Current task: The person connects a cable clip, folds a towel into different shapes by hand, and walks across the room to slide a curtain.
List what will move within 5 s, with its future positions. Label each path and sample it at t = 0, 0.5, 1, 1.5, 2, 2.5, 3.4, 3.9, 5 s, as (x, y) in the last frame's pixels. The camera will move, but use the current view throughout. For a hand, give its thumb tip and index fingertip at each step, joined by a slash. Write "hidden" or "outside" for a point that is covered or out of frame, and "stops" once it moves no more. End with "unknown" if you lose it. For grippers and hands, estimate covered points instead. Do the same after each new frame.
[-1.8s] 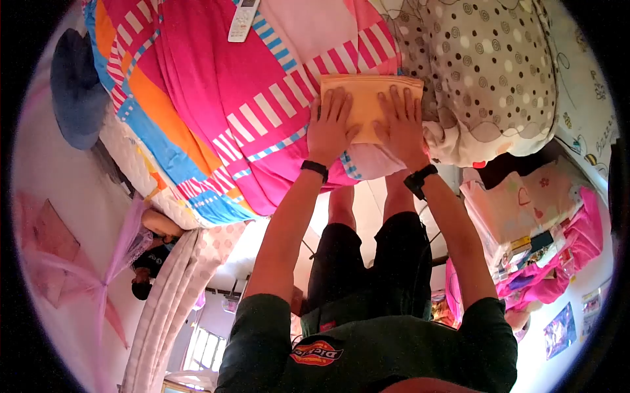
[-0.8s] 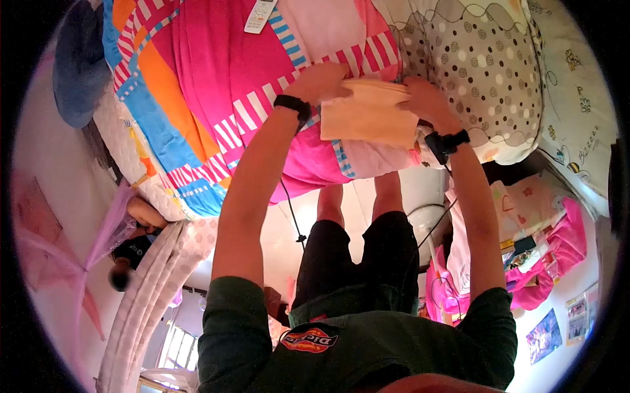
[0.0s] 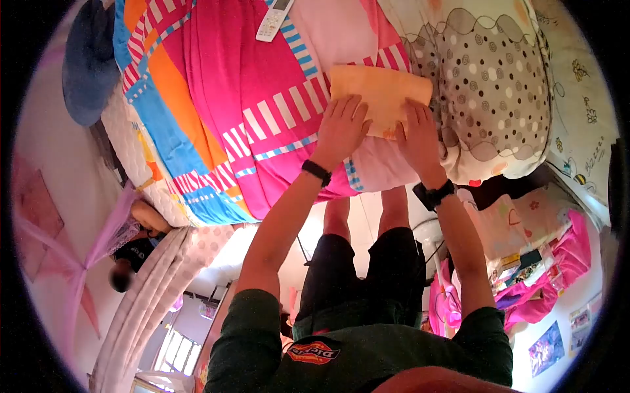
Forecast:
orange towel: (380, 101) (380, 101) (380, 101) (380, 101) (380, 101) (385, 106) (442, 237) (305, 329) outside
left hand: (366, 130)/(363, 111) (375, 98)/(366, 69) (376, 95)/(364, 68) (373, 93)/(361, 69) (374, 91)/(362, 64) (350, 93)/(347, 77) (403, 327)/(413, 270) outside/(226, 357) outside
right hand: (398, 130)/(402, 109) (385, 101)/(395, 74) (382, 98)/(392, 72) (378, 98)/(389, 71) (383, 99)/(394, 72) (412, 122)/(420, 118) (394, 329)/(453, 282) outside unknown

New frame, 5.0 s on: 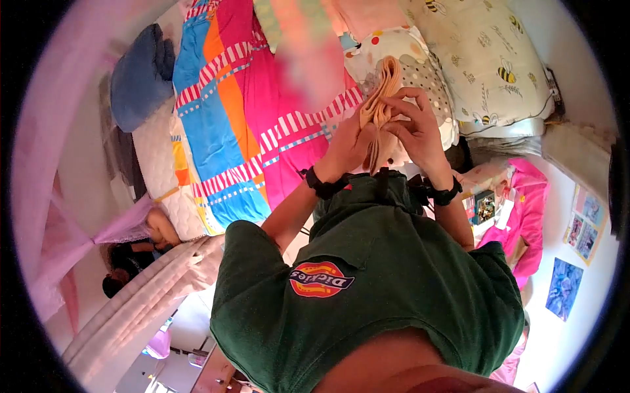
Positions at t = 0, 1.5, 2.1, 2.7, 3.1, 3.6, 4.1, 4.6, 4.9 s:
orange towel: (378, 106) (466, 161) (474, 165) (453, 172) (450, 176) (448, 171) (476, 141) (474, 128) (461, 124)
left hand: (373, 126)/(373, 97) (461, 153)/(463, 141) (475, 159)/(485, 153) (463, 165)/(475, 160) (456, 172)/(468, 164) (454, 165)/(466, 158) (499, 130)/(502, 120) (423, 136)/(418, 111) (424, 121)/(405, 75)
right hand: (390, 125)/(384, 98) (484, 173)/(490, 164) (489, 170)/(496, 161) (474, 173)/(478, 162) (473, 174)/(476, 163) (471, 171)/(472, 157) (497, 140)/(503, 127) (532, 120)/(538, 111) (522, 115)/(530, 108)

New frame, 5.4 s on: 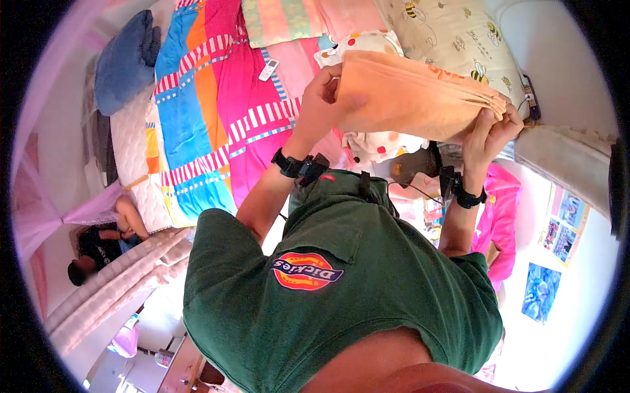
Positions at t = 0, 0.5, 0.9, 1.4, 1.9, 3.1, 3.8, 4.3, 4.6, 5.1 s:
orange towel: (411, 98) (401, 102) (398, 109) (365, 108) (399, 112) (394, 107) (429, 137) (433, 122) (423, 126) (423, 127)
left hand: (363, 97)/(353, 74) (344, 73)/(337, 67) (347, 65)/(339, 52) (324, 64)/(315, 52) (342, 105)/(346, 82) (390, 144)/(381, 127) (333, 97)/(329, 104) (429, 152)/(427, 114) (422, 143)/(418, 126) (389, 87)/(384, 86)
right hand: (488, 107)/(502, 104) (475, 104)/(482, 98) (464, 110)/(478, 100) (407, 133)/(397, 120) (455, 127)/(450, 100) (407, 127)/(404, 115) (469, 154)/(469, 131) (435, 134)/(436, 116) (442, 134)/(438, 116) (453, 150)/(458, 121)

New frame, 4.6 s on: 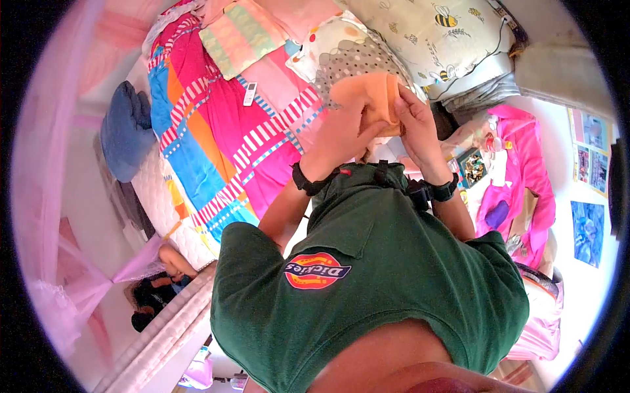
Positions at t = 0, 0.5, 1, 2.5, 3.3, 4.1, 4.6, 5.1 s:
orange towel: (374, 100) (370, 103) (354, 113) (321, 104) (334, 93) (305, 127) (248, 113) (227, 80)
left hand: (379, 119)/(370, 103) (313, 81)/(310, 82) (191, 75)/(195, 78) (192, 87)/(185, 86) (197, 87)/(190, 81) (183, 124)/(180, 119) (136, 110)/(125, 105) (97, 75)/(87, 76)
right hand: (396, 101)/(389, 83) (416, 114)/(412, 78) (486, 113)/(484, 101) (473, 114)/(469, 112) (480, 109)/(482, 109) (447, 113)/(444, 114) (408, 136)/(408, 135) (412, 99)/(409, 86)

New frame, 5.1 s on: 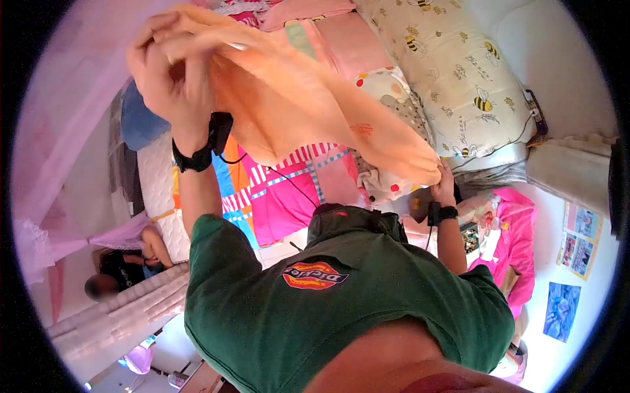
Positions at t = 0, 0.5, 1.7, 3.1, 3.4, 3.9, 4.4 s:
orange towel: (300, 103) (335, 90) (387, 77) (407, 76) (379, 141) (349, 71) (341, 116)
left hand: (213, 36)/(201, 30) outside outside (255, 41)/(257, 40) (271, 164)/(271, 165) (206, 53)/(204, 56) (254, 183)/(253, 182)
right hand: (435, 169)/(437, 157) (453, 184)/(458, 162) (482, 155)/(478, 142) (507, 119)/(500, 116) (450, 170)/(449, 165) (471, 32)/(469, 33) (435, 151)/(432, 148)

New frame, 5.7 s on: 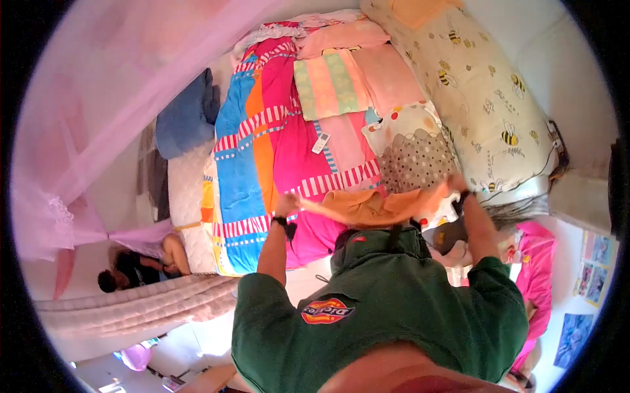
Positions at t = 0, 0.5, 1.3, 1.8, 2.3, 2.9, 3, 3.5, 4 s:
orange towel: (372, 206) (363, 96) (376, 150) (380, 195) (375, 162) (379, 195) (381, 199) (350, 102) (380, 197)
left hand: (297, 201)/(295, 200) (267, 166)/(267, 167) (266, 124)/(268, 119) (336, 250)/(331, 253) (259, 138)/(262, 136) (296, 210)/(295, 211) (293, 188)/(292, 190) (269, 168)/(270, 168) (286, 173)/(284, 175)
right hand: (445, 180)/(449, 180) (465, 141)/(459, 131) (484, 106)/(480, 98) (433, 229)/(433, 229) (480, 117)/(476, 113) (455, 188)/(455, 187) (456, 160)/(457, 157) (477, 135)/(474, 128) (464, 142)/(462, 138)

